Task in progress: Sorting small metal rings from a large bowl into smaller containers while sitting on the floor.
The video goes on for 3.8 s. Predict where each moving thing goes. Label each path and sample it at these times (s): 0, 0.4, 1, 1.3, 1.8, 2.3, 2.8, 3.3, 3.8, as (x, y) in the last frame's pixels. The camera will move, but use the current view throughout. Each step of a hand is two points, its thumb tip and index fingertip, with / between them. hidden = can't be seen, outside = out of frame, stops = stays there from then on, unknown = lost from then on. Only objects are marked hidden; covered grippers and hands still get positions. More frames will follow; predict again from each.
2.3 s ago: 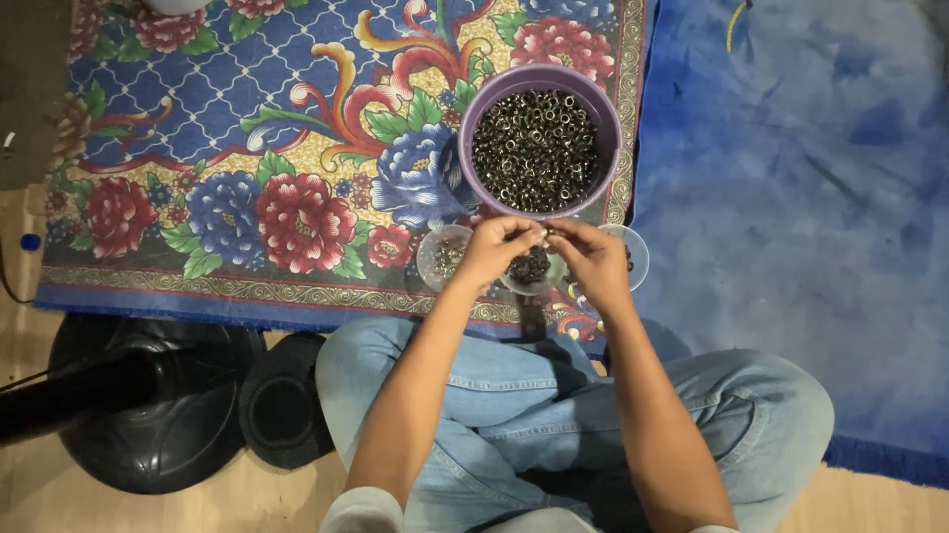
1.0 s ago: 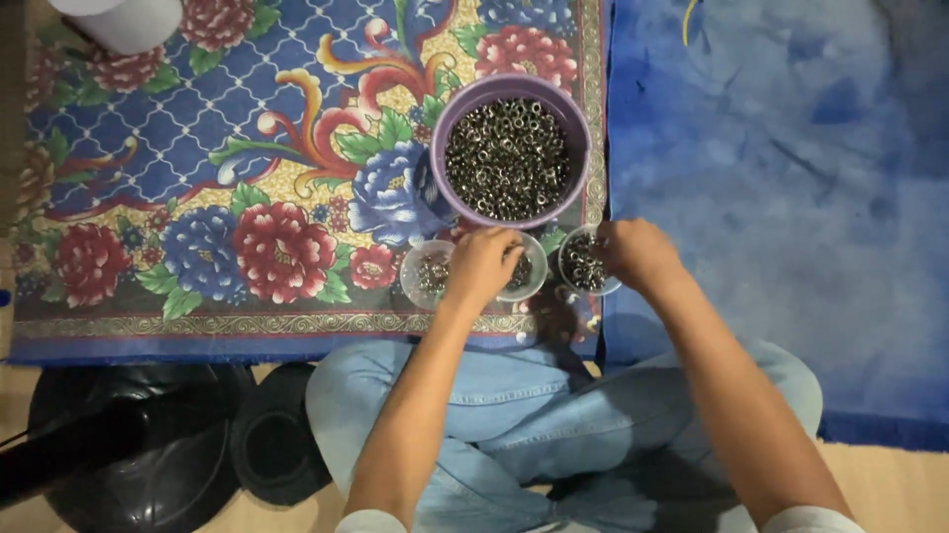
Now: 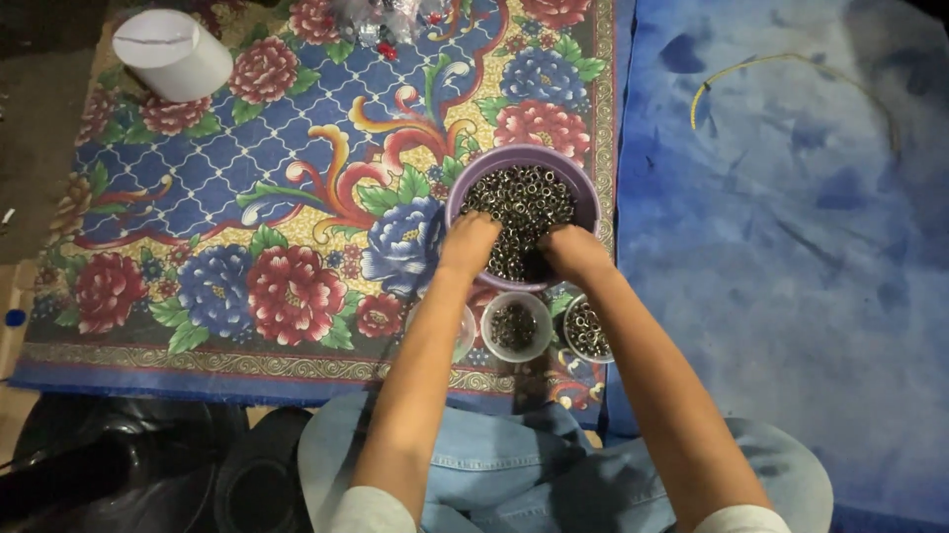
small metal ring: hidden hidden (501, 231) (502, 229) (529, 324) (544, 321) (564, 309) hidden hidden
left hand: (488, 236)/(495, 240) (489, 238)/(499, 231) (502, 235)/(505, 235) (494, 231)/(503, 222) (528, 324)/(528, 309) (540, 326)/(538, 313) (540, 309)/(541, 302) (539, 324)/(541, 315) (535, 337)/(535, 319)
right hand: (546, 254)/(548, 253) (537, 243)/(537, 244) (539, 247)/(532, 243) (547, 254)/(541, 247) (588, 310)/(589, 301) (552, 339)/(548, 320) (567, 313)/(560, 302) (595, 293)/(587, 286) (542, 233)/(541, 237)

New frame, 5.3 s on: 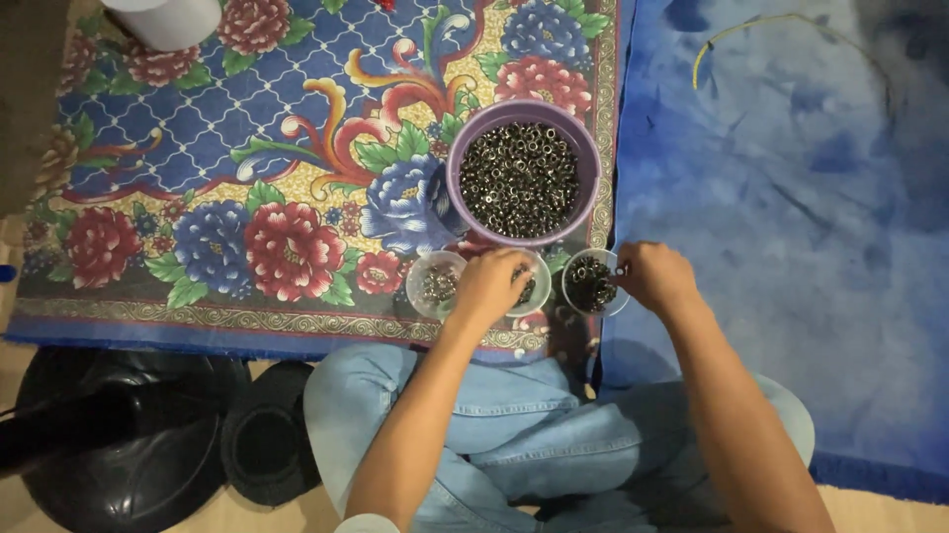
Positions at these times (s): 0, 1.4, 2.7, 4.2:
small metal ring: hidden (581, 211) (557, 256) hidden
left hand: (531, 281)/(533, 272) (536, 287)/(537, 273) (535, 266)/(537, 256) (507, 293)/(507, 270)
right hand: (617, 281)/(622, 269) (579, 212)/(577, 206) (554, 258)/(554, 249) (600, 249)/(608, 230)

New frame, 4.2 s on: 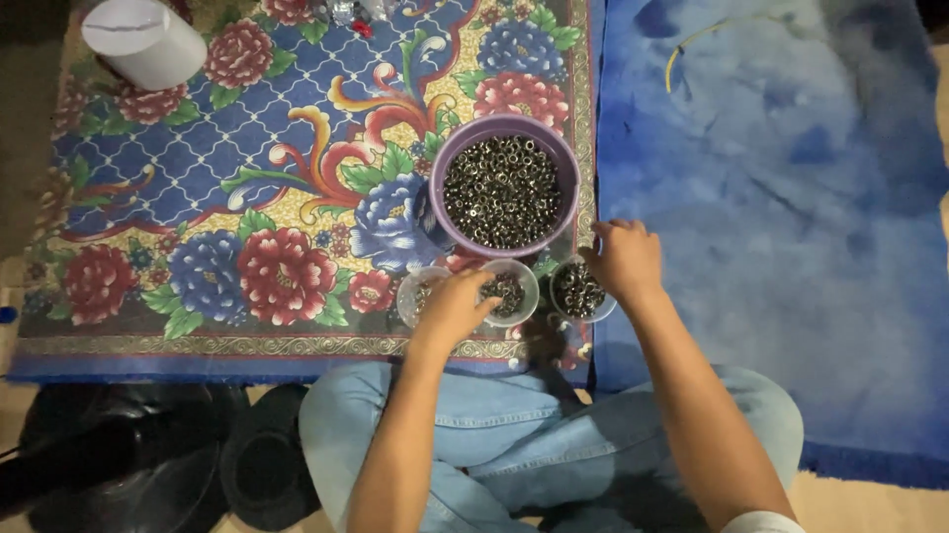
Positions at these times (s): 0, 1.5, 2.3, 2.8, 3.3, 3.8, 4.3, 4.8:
small metal ring: hidden hidden (541, 284) (537, 272) (524, 263) hidden hidden hidden
left hand: (496, 303)/(496, 281) (508, 308)/(501, 278) (536, 289)/(541, 281) (532, 274)/(536, 274) (484, 243)/(485, 244) (517, 312)/(513, 286) (521, 301)/(519, 279) (517, 283)/(513, 268)
right hand: (585, 254)/(593, 236) (521, 199)/(518, 195) (550, 295)/(543, 281) (538, 283)/(533, 271) (531, 283)/(528, 271) (521, 231)/(518, 226) (514, 225)/(512, 226) (551, 263)/(551, 252)

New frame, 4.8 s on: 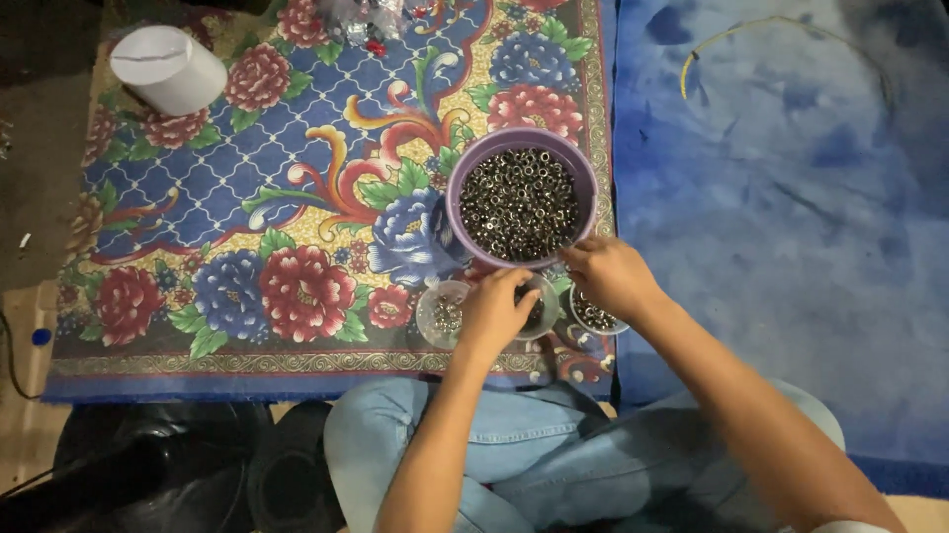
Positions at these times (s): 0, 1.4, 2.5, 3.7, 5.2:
left hand: (537, 297)/(533, 281) (532, 317)/(527, 286) (533, 324)/(526, 296) (493, 249)/(491, 245) (485, 227)/(483, 223)
right hand: (571, 276)/(570, 265) (520, 227)/(522, 229) (569, 239)/(564, 228) (588, 299)/(584, 283) (582, 296)/(582, 281)

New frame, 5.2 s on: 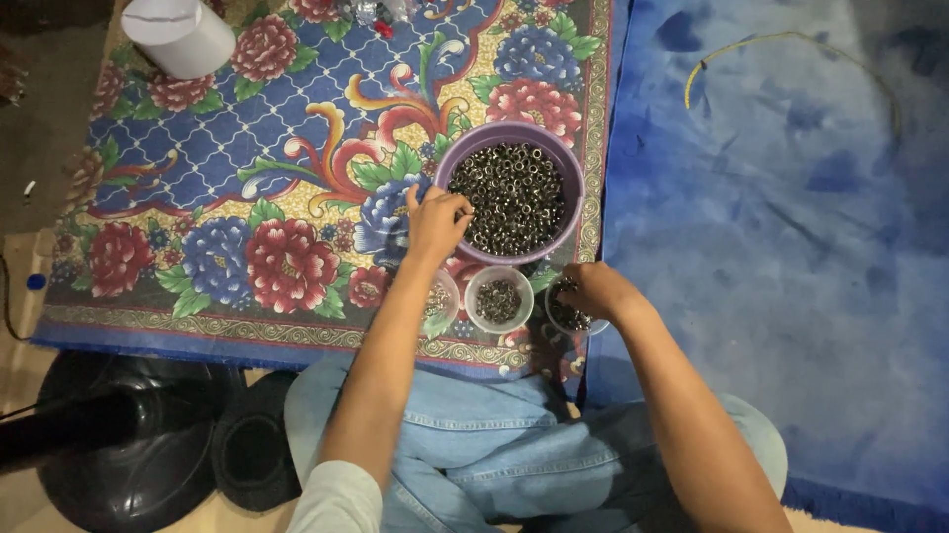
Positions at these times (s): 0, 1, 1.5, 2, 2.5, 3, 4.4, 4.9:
small metal ring: (469, 213) (509, 295) (516, 295) (517, 291) (523, 288) (517, 286) (520, 292) (519, 294)
left hand: (472, 219)/(470, 215) (505, 305)/(509, 292) (515, 304)/(521, 287) (517, 299)/(519, 286) (519, 295)/(520, 285) (513, 293)/(516, 281) (519, 297)/(516, 292) (520, 301)/(520, 294)
right hand: (560, 297)/(563, 282) (514, 297)/(505, 296) (520, 300)/(511, 295) (522, 294)/(514, 293) (524, 288)/(517, 292) (519, 291)/(517, 290) (529, 289)/(521, 294) (529, 290)/(523, 295)

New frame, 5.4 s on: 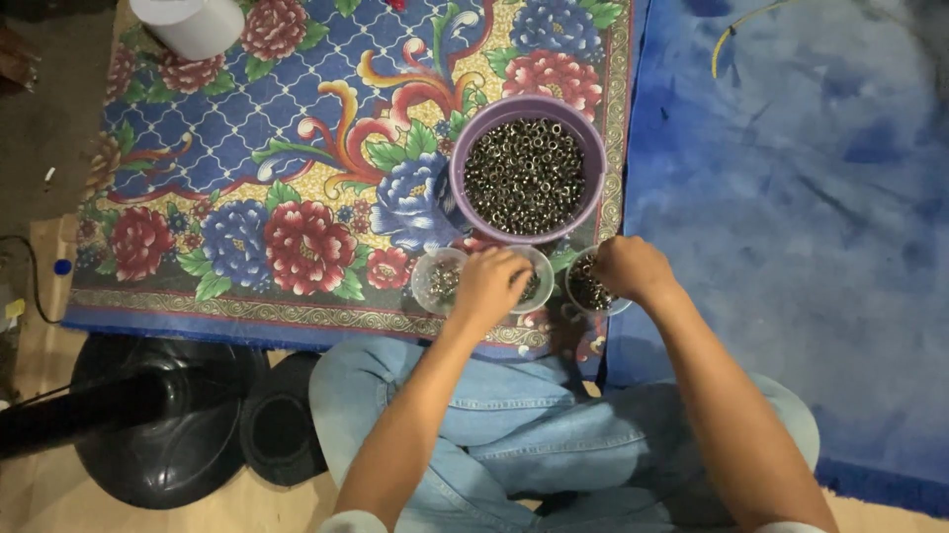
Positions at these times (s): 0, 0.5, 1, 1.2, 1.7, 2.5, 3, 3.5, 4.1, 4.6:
small metal ring: hidden hidden hidden (514, 183) (526, 269) hidden hidden hidden hidden hidden
small metal ring: hidden hidden hidden hidden hidden hidden hidden hidden (521, 201) (519, 271)
left hand: (532, 274)/(533, 270) (510, 194)/(514, 186) (516, 190)/(515, 182) (513, 189)/(514, 181) (523, 280)/(524, 266) (531, 269)/(535, 263) (512, 207)/(517, 207) (521, 189)/(522, 189) (525, 207)/(524, 201) (520, 275)/(517, 266)
right hand: (595, 272)/(602, 269) (599, 273)/(604, 273) (587, 281)/(591, 278) (586, 280)/(590, 277) (551, 272)/(540, 267) (620, 277)/(618, 277) (605, 264)/(598, 266) (603, 265)/(599, 269) (598, 265)/(595, 267) (582, 273)/(583, 271)

